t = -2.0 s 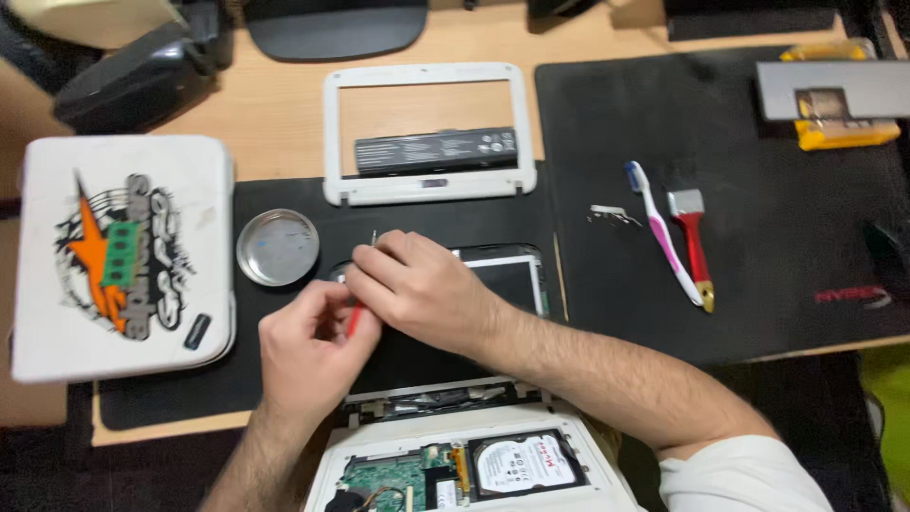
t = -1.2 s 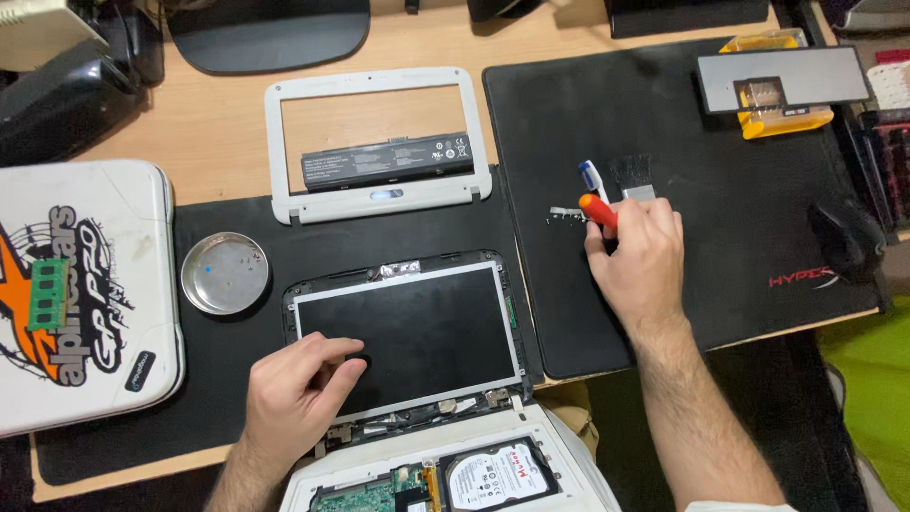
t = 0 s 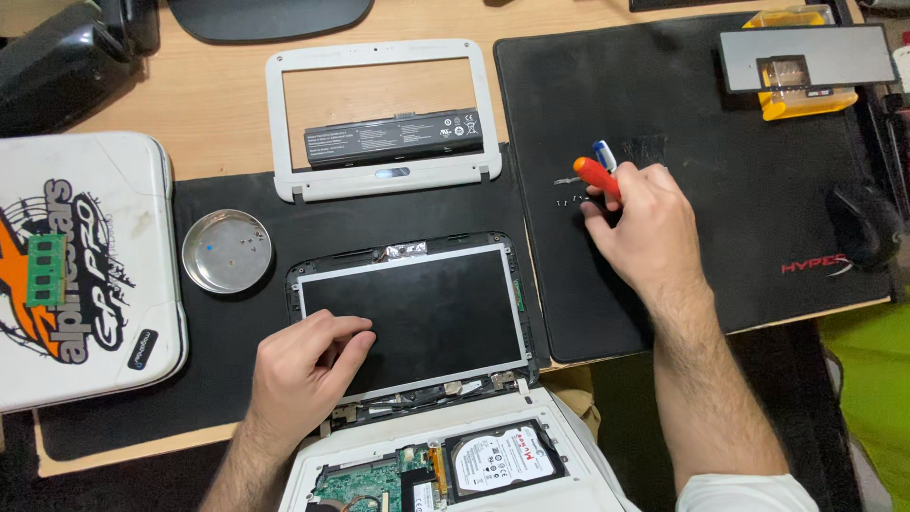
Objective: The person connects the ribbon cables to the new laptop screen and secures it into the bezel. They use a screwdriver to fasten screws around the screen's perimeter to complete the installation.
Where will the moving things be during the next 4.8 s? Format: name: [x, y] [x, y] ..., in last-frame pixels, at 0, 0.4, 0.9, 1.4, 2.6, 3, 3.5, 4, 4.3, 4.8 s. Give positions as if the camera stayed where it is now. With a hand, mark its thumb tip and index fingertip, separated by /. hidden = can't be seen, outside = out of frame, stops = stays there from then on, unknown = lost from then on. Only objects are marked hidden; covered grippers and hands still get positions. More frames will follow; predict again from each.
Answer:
red and orange screwdriver: [597, 178] [586, 190] [619, 216] [589, 190] [588, 205] [635, 205] [619, 224] [669, 244] [652, 253] [657, 256]
right hand: [593, 208]/[613, 205] [592, 207]/[612, 217] [595, 219]/[619, 238] [583, 201]/[613, 217] [581, 218]/[609, 233] [615, 216]/[629, 225] [603, 229]/[632, 249] [644, 242]/[619, 255] [615, 237]/[629, 240] [616, 242]/[634, 247]

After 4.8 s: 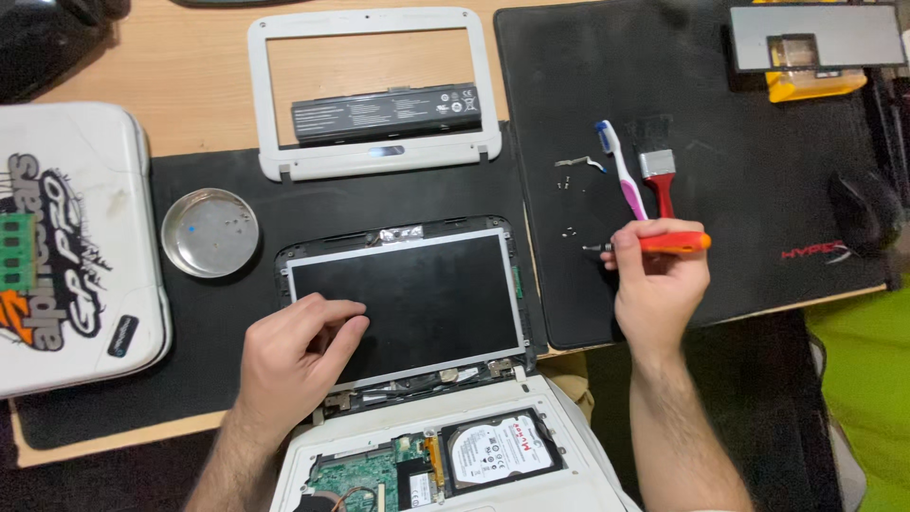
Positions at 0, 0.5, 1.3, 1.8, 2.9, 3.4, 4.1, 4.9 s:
red and orange screwdriver: [664, 243] [397, 239] [402, 221] [400, 247] [405, 260] [404, 261] [540, 193] [557, 214]
tiny silver screw: [584, 247] [366, 311] [360, 291] [358, 299] [359, 296] [360, 296] [451, 228] [507, 233]
left hand: [362, 317]/[360, 315] [364, 313]/[348, 295] [353, 299]/[351, 298] [354, 299]/[348, 302] [353, 297]/[353, 295] [352, 298]/[353, 297] [337, 286]/[335, 316] [497, 282]/[497, 251]
right hand: [623, 228]/[641, 234] [368, 265]/[376, 253] [372, 248]/[380, 225] [369, 278]/[377, 252] [368, 287]/[377, 265] [369, 290]/[378, 266] [487, 205]/[517, 188] [521, 208]/[542, 208]

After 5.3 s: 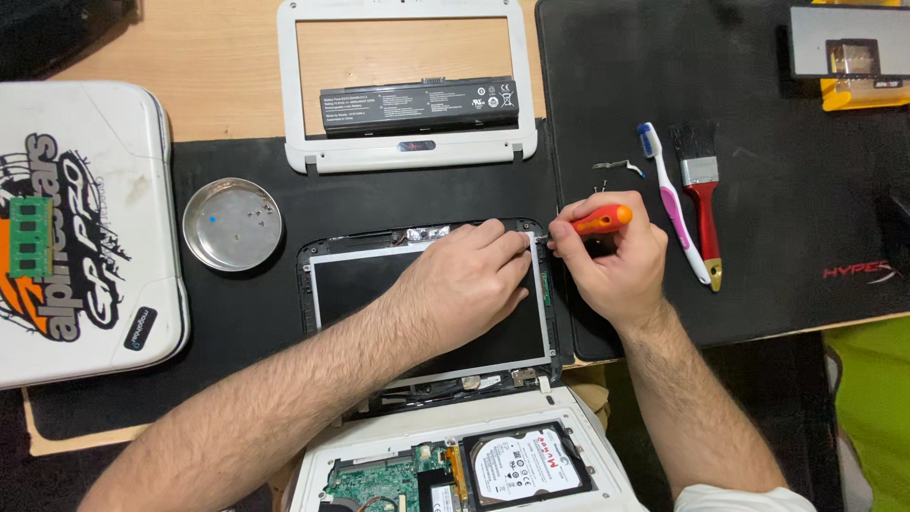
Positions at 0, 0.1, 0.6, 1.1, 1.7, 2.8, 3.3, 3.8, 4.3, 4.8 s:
red and orange screwdriver: [594, 223] [595, 222] [592, 219] [578, 221] [574, 212] [583, 220] [573, 231] [584, 222] [579, 228] [682, 236]
left hand: [519, 288]/[521, 259] [519, 288]/[521, 259] [525, 282]/[530, 249] [523, 283]/[529, 247] [521, 287]/[523, 255] [524, 288]/[521, 258] [523, 288]/[522, 257] [524, 288]/[522, 258] [523, 287]/[522, 257] [526, 291]/[532, 244]
right hand: [558, 214]/[579, 216] [559, 215]/[579, 216] [561, 218]/[578, 213] [555, 224]/[579, 180] [553, 222]/[592, 174] [560, 222]/[607, 211] [549, 233]/[591, 225] [559, 226]/[608, 211] [556, 233]/[605, 212] [650, 236]/[730, 219]

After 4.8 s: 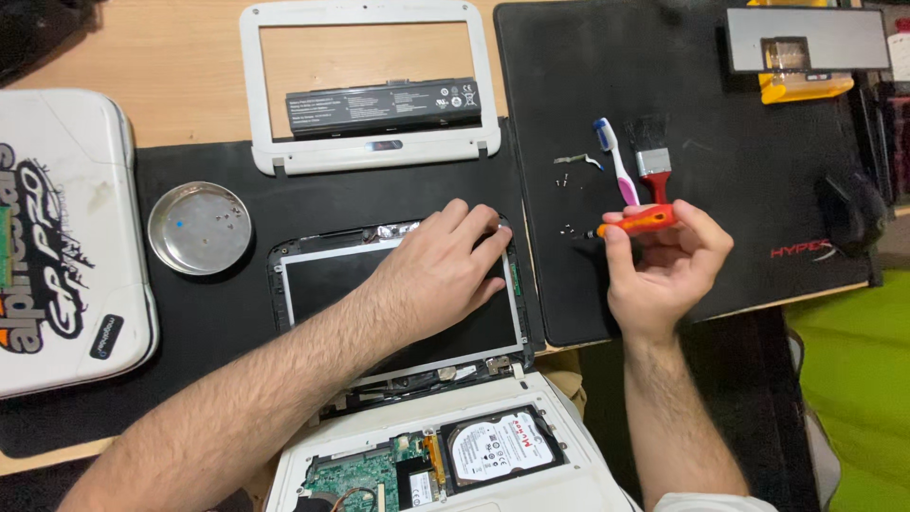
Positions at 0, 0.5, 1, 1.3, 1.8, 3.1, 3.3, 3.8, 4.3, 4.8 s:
red and orange screwdriver: [638, 222] [639, 213] [468, 236] [346, 243] [353, 258] [359, 283] [360, 276] stops
tiny silver screw: hidden [575, 233] [416, 294] [317, 324] [339, 310] [316, 333] [314, 328] [328, 319] [327, 319] [314, 321]
left hand: [497, 282]/[501, 236] [495, 283]/[501, 238] [395, 308]/[394, 300] [353, 318]/[331, 305] [352, 309]/[343, 309] [361, 321]/[329, 310] [345, 316]/[325, 307] [334, 315]/[331, 316] [337, 315]/[333, 314] [321, 316]/[303, 292]
right hand: [610, 224]/[680, 203] [618, 212]/[684, 192] [449, 259]/[511, 190] [341, 264]/[353, 191] [346, 282]/[360, 216] [352, 308]/[371, 253] [353, 300]/[375, 245] stops

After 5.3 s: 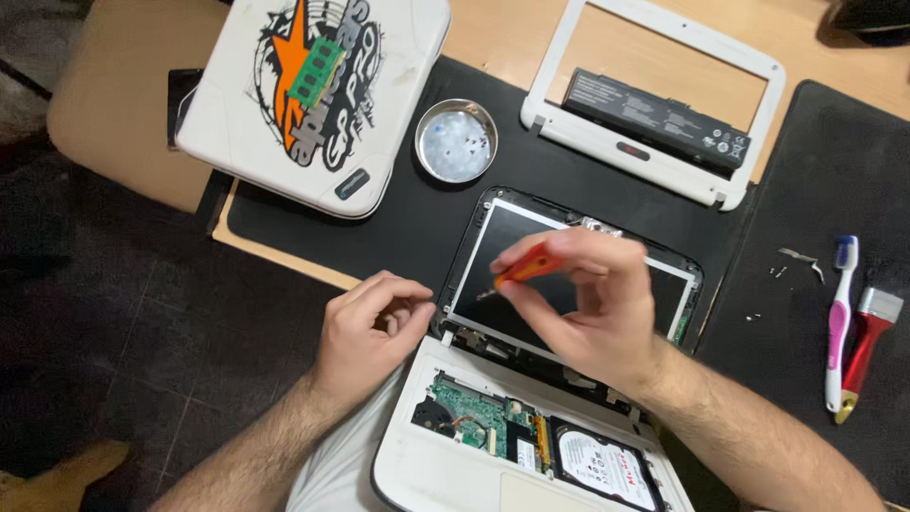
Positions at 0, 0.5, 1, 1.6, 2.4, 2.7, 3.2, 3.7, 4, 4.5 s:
red and orange screwdriver: [529, 266] [480, 277] [476, 283] [473, 289] [430, 310] [436, 310] [447, 305] stops
left hand: [429, 303]/[431, 293] [436, 312]/[440, 294] stops
right hand: [508, 284]/[555, 237] [473, 296]/[490, 255] [469, 299]/[484, 262] [466, 300]/[478, 273] [442, 319]/[412, 314] [443, 327]/[413, 322] [444, 324]/[426, 317] [439, 332]/[424, 315] [450, 320]/[418, 315] [446, 321]/[427, 315]

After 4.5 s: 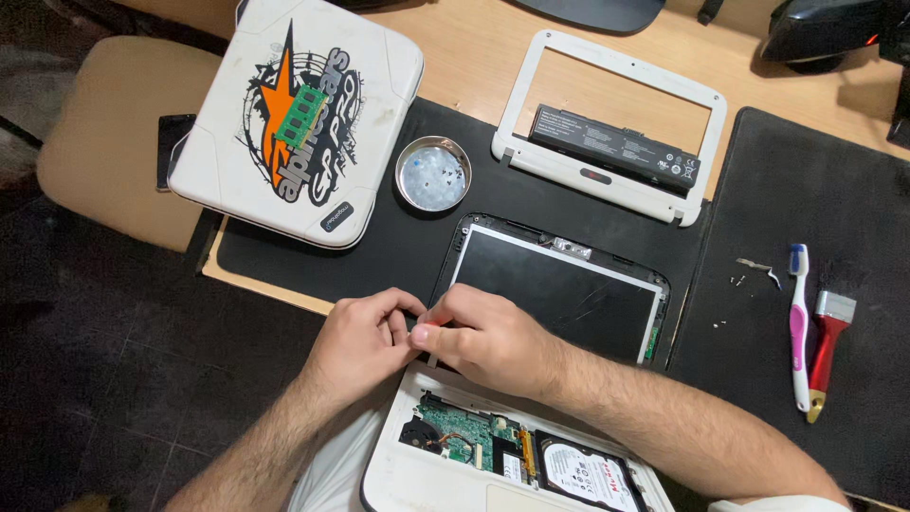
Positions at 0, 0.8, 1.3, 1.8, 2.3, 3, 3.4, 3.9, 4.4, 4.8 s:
red and orange screwdriver: [429, 321] [433, 324] [432, 325] [430, 325] [427, 327] [599, 317] [715, 310] [827, 349] [817, 346] [706, 301]
tiny silver screw: hidden hidden hidden hidden hidden hidden hidden [727, 321] [728, 321] [614, 297]
left hand: [418, 338]/[422, 314] [419, 336]/[419, 319] [420, 338]/[419, 318] [419, 337]/[422, 318] [420, 340]/[421, 317] [413, 335]/[411, 321] [419, 325]/[419, 300] [463, 263]/[464, 253] [462, 263]/[464, 252] [450, 259]/[453, 254]
right hand: [428, 339]/[409, 333] [426, 343]/[414, 332] [429, 337]/[403, 331] [439, 338]/[412, 333] [429, 341]/[408, 334] [431, 327]/[407, 317] [679, 313]/[737, 320] [799, 334]/[883, 356] [788, 329]/[873, 350] [674, 301]/[761, 300]

